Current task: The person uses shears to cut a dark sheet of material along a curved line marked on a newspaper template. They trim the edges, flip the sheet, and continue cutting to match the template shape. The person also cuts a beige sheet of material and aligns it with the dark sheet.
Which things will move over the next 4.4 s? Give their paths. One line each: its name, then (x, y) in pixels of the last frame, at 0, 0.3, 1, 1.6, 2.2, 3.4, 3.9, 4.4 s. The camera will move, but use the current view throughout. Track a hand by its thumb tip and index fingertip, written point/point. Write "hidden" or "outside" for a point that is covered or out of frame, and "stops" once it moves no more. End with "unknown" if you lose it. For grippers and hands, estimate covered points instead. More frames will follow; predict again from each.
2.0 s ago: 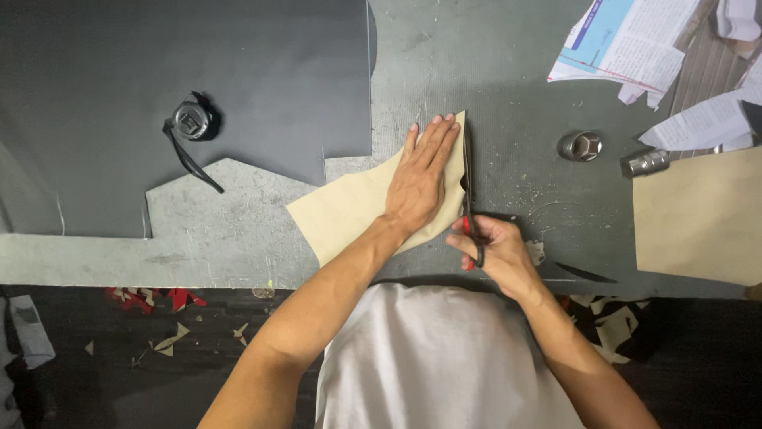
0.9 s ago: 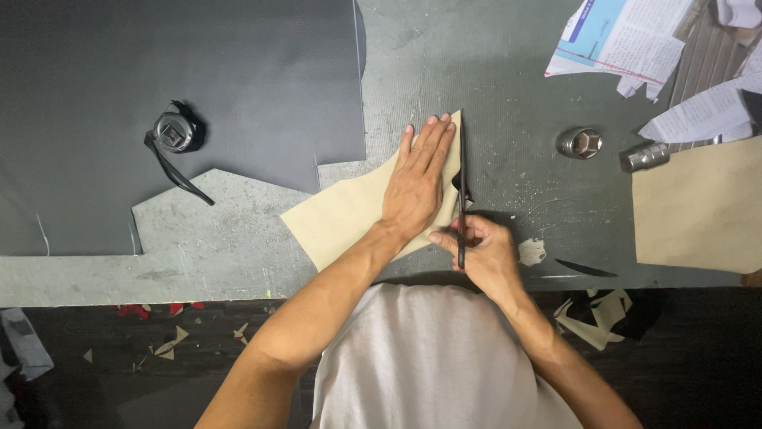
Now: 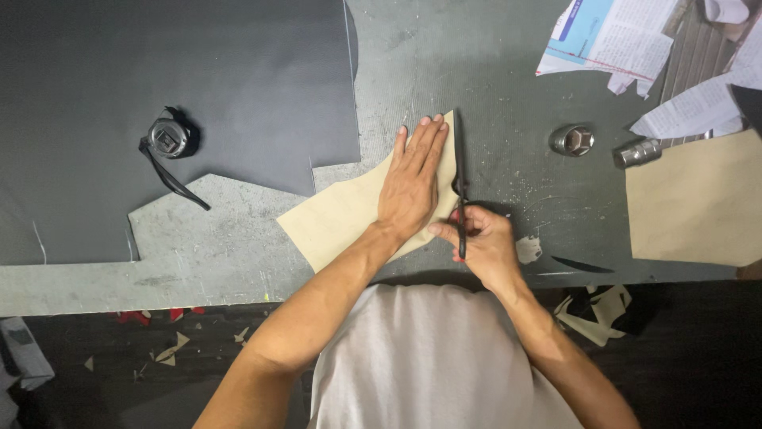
red and black handled shears: (461, 193) (469, 227) (466, 262) (462, 265) (465, 265) (516, 186) stops
left hand: (422, 169)/(442, 124) (438, 172)/(438, 122) (460, 199)/(420, 114) (458, 199)/(419, 114) (462, 200)/(420, 115) (507, 197)/(524, 141) (502, 150)/(549, 141) (444, 154)/(481, 147)
right hand: (432, 226)/(447, 225) (444, 271)/(459, 256) (440, 300)/(450, 295) (434, 304)/(447, 295) (437, 304)/(450, 294) (666, 311)/(659, 294) (672, 306)/(655, 278) (484, 250)/(481, 234)

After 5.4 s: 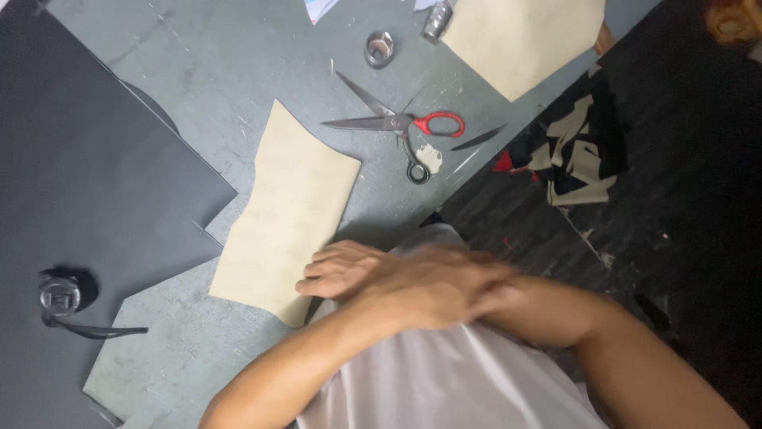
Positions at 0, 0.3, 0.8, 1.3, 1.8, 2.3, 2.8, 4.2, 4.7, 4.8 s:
cut leather panel, beige on one side and dark on the other: (283, 214) (303, 204) (281, 203) (266, 192) (296, 165) (273, 76) (267, 20) (341, 158) (387, 141) (392, 140)
left hand: (508, 284)/(509, 253) (274, 213)/(258, 193) (250, 245)/(229, 226) (220, 233)/(212, 222) (252, 196)/(244, 190) (200, 110)/(199, 110) (190, 108)/(192, 108) (345, 204)/(307, 149) (446, 170)/(412, 148) (451, 167)/(418, 145)
right hand: (328, 301)/(305, 288) (406, 226)/(396, 215) (403, 221)/(391, 210) (406, 282)/(384, 281) (523, 221)/(517, 207) (489, 254)/(492, 241) (490, 225)/(498, 206) (517, 87)/(510, 68) outside outside

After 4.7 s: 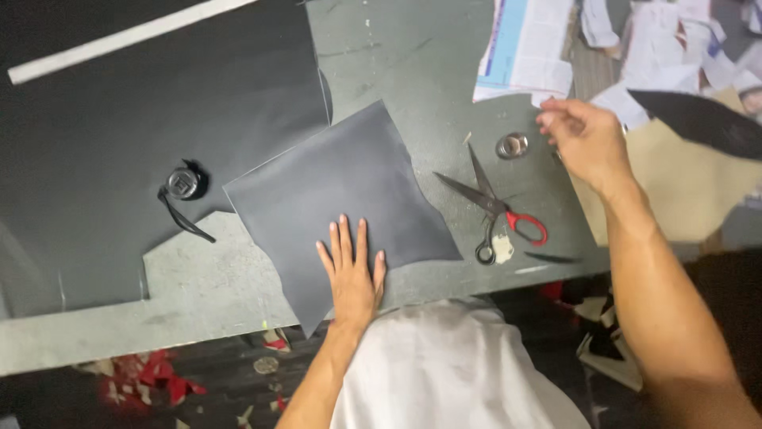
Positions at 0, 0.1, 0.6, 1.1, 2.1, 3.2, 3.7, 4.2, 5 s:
cut leather panel, beige on one side and dark on the other: (339, 209) (344, 207) (361, 191) (363, 185) (373, 209) (304, 190) stops
black tape measure with strap: (185, 182) (185, 182) (185, 182) (185, 182) (185, 182) (185, 182) (185, 182) (185, 182) (305, 226)
white marking pen: hidden hidden hidden outside (533, 92) (418, 270) (435, 269) (501, 240) (502, 196)
newspaper template with blue stripe: (526, 48) (526, 48) (545, 43) (528, 35) (468, 159) stops
left hand: (381, 256)/(360, 224) (386, 256)/(366, 224) (405, 255)/(377, 219) (403, 247)/(373, 213) (403, 250)/(393, 215) (398, 270)/(382, 224) (398, 267)/(380, 221) (298, 202)/(284, 177) (333, 229)/(316, 197)
right hand: (547, 123)/(542, 113) (546, 89)/(539, 81) outside (546, 49)/(563, 21) (540, 68)/(531, 61) (406, 266)/(404, 256) (419, 260)/(418, 253) (482, 214)/(474, 205) (473, 199)/(487, 174)

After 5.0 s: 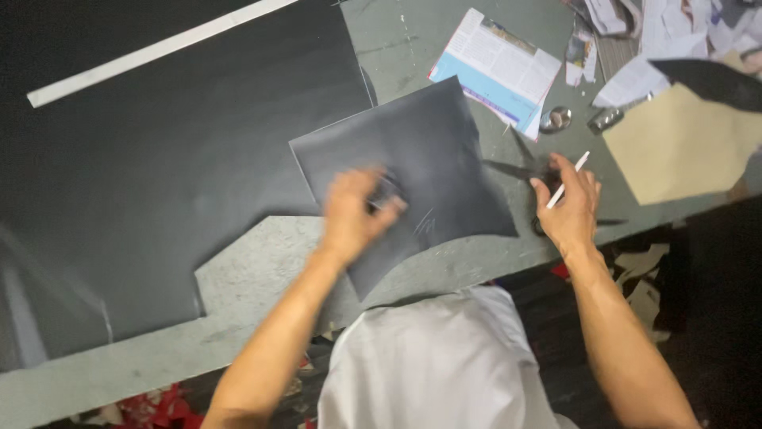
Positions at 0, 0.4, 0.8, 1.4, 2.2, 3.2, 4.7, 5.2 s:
red and black handled shears: (544, 178) (544, 178) (544, 178) (544, 178) (521, 184) (570, 199) stops
cut leather panel, beige on one side and dark on the other: (402, 179) (402, 179) (402, 179) (402, 179) (402, 179) (341, 217) (156, 178) (296, 96)
black tape measure with strap: (382, 194) (501, 214) (509, 189) (507, 207) (513, 218) (569, 216) stops
white marking pen: (568, 180) (540, 22) outside outside hidden (604, 131) stops
newspaper template with blue stripe: (498, 72) (467, 64) outside outside outside outside hidden hidden
left hand: (396, 207)/(380, 174) (509, 234)/(500, 188) (523, 203)/(501, 162) (521, 214)/(499, 177) (529, 202)/(489, 158) (416, 194)/(397, 170) outside (322, 119)/(320, 84)
right hand: (534, 185)/(551, 157) (495, 55)/(518, 8) outside outside outside (639, 146)/(648, 100) (426, 346)/(420, 326) (423, 250)/(410, 229)

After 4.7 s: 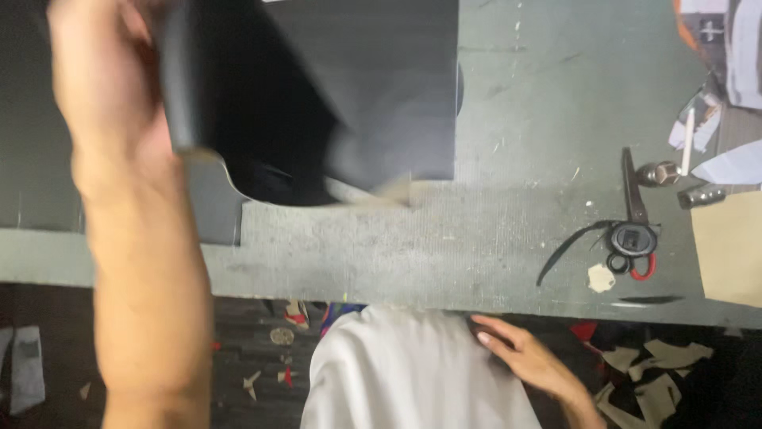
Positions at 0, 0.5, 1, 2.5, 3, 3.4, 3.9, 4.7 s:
cut leather panel, beige on one side and dark on the other: (256, 113) (367, 78) (376, 52) (389, 57) (394, 55) (397, 59) (398, 56) (401, 50)
left hand: outside (388, 101)/(389, 69) (330, 120)/(316, 87) (323, 121)/(310, 81) (325, 120)/(312, 81) (325, 130)/(313, 78) stops
right hand: (479, 335)/(473, 317) (481, 225)/(468, 207) (463, 126)/(482, 128) (471, 131)/(484, 132) (474, 131)/(487, 133) stops

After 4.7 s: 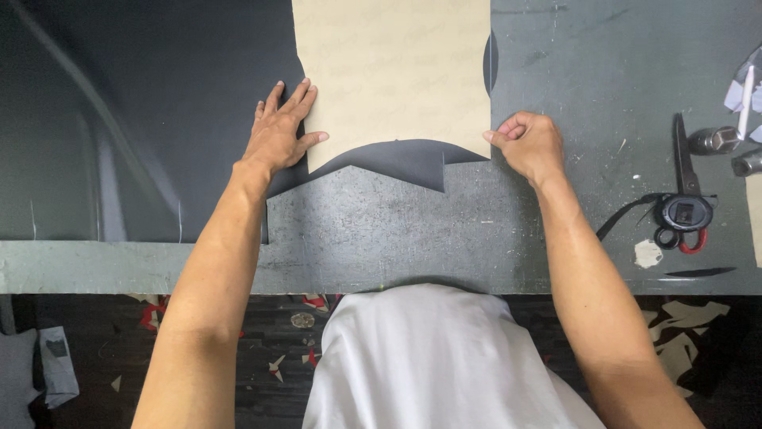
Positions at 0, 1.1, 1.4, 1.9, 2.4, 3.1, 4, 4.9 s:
red and black handled shears: (688, 187) (688, 187) (688, 187) (688, 187) (688, 187) hidden (757, 205) outside
cut leather panel, beige on one side and dark on the other: (394, 63) (395, 64) (418, 85) stops
wide steel socket: (713, 141) (713, 141) (713, 141) (713, 141) (713, 141) (649, 133) (400, 75) hidden
narrow steel socket: (748, 163) (748, 163) (748, 163) (748, 163) outside (756, 142) (470, 104) (470, 104)
left hand: (328, 139)/(314, 89) (328, 139)/(315, 88) (329, 142)/(317, 89) (328, 140)/(315, 87) (574, 184)/(589, 141) (629, 158)/(641, 119) (400, 119)/(379, 90) (480, 194)/(472, 176)
right hand: (487, 137)/(499, 137) (489, 137)/(502, 137) (505, 138)/(510, 136) (724, 218)/(730, 218) (728, 198)/(760, 189) (707, 149)/(738, 131) (743, 200)/(756, 184) outside

